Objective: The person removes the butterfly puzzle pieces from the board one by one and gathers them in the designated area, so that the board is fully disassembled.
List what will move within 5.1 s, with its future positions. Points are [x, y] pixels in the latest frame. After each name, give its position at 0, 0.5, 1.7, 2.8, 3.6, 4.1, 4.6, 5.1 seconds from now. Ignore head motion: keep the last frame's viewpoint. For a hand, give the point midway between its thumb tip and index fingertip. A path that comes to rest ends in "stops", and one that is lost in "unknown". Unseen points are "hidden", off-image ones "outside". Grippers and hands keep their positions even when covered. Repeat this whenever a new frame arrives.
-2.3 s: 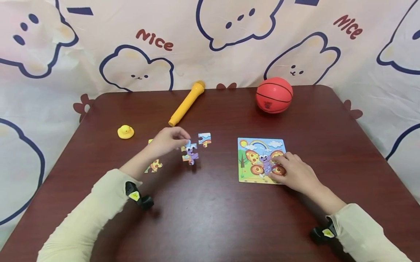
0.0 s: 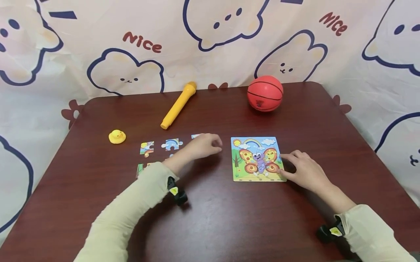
yellow spotted wing puzzle piece: [270, 156] [270, 156] [273, 156] [270, 154] [207, 151] [201, 161] stops
left hand: [217, 148] [257, 152] [265, 159] [260, 147] [200, 146] [194, 156] [195, 158] [205, 154]
right hand: [275, 164] [281, 165] [274, 163] [275, 163] [274, 163] [270, 161] [263, 166] [256, 174]

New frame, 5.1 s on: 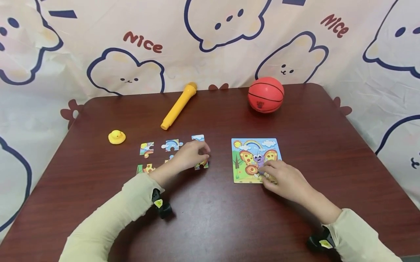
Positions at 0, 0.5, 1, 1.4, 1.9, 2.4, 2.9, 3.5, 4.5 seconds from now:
green grass corner puzzle piece: [242, 173] [242, 173] [242, 173] [242, 173] [243, 171] [243, 172] [243, 170] [219, 164] [138, 192]
left hand: [205, 155] [231, 162] [239, 170] [241, 172] [241, 171] [243, 167] [242, 159] [214, 154] [137, 180]
right hand: [256, 176] [254, 185] [254, 185] [254, 184] stops

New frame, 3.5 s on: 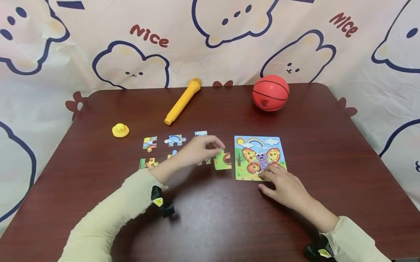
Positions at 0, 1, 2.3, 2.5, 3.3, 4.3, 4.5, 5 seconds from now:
green grass corner puzzle piece: [222, 161] [142, 186] [141, 191] stops
left hand: [218, 151] [141, 174] [147, 170] [166, 164] [244, 166] [252, 172] [253, 170] [253, 168]
right hand: [254, 181] [254, 180] [254, 181] [257, 180] [274, 182] stops

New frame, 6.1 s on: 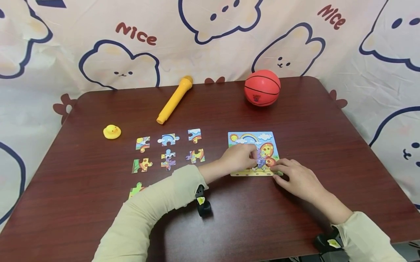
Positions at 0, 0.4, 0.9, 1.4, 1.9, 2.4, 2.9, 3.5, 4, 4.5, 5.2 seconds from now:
purple butterfly body puzzle piece: [261, 164] [251, 163] [213, 156] [177, 166] [162, 184] [161, 185] [160, 187] [157, 186] stops
left hand: [251, 161] [242, 155] [206, 152] [174, 162] [161, 177] [160, 181] [160, 184] [171, 170] [216, 158] [256, 159] [266, 165]

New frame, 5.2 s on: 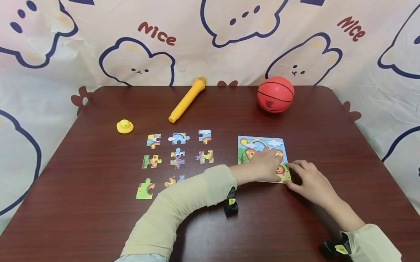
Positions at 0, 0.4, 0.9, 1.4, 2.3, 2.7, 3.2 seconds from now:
orange wing corner puzzle piece: [282, 172] [282, 172] [283, 171] [283, 171] [215, 160] [203, 169] [208, 181]
left hand: [277, 171] [277, 169] [279, 167] [281, 162] [212, 149] [200, 158] [207, 171]
right hand: [282, 174] [281, 174] [281, 174] [282, 175] [280, 174] [280, 169] [275, 168]

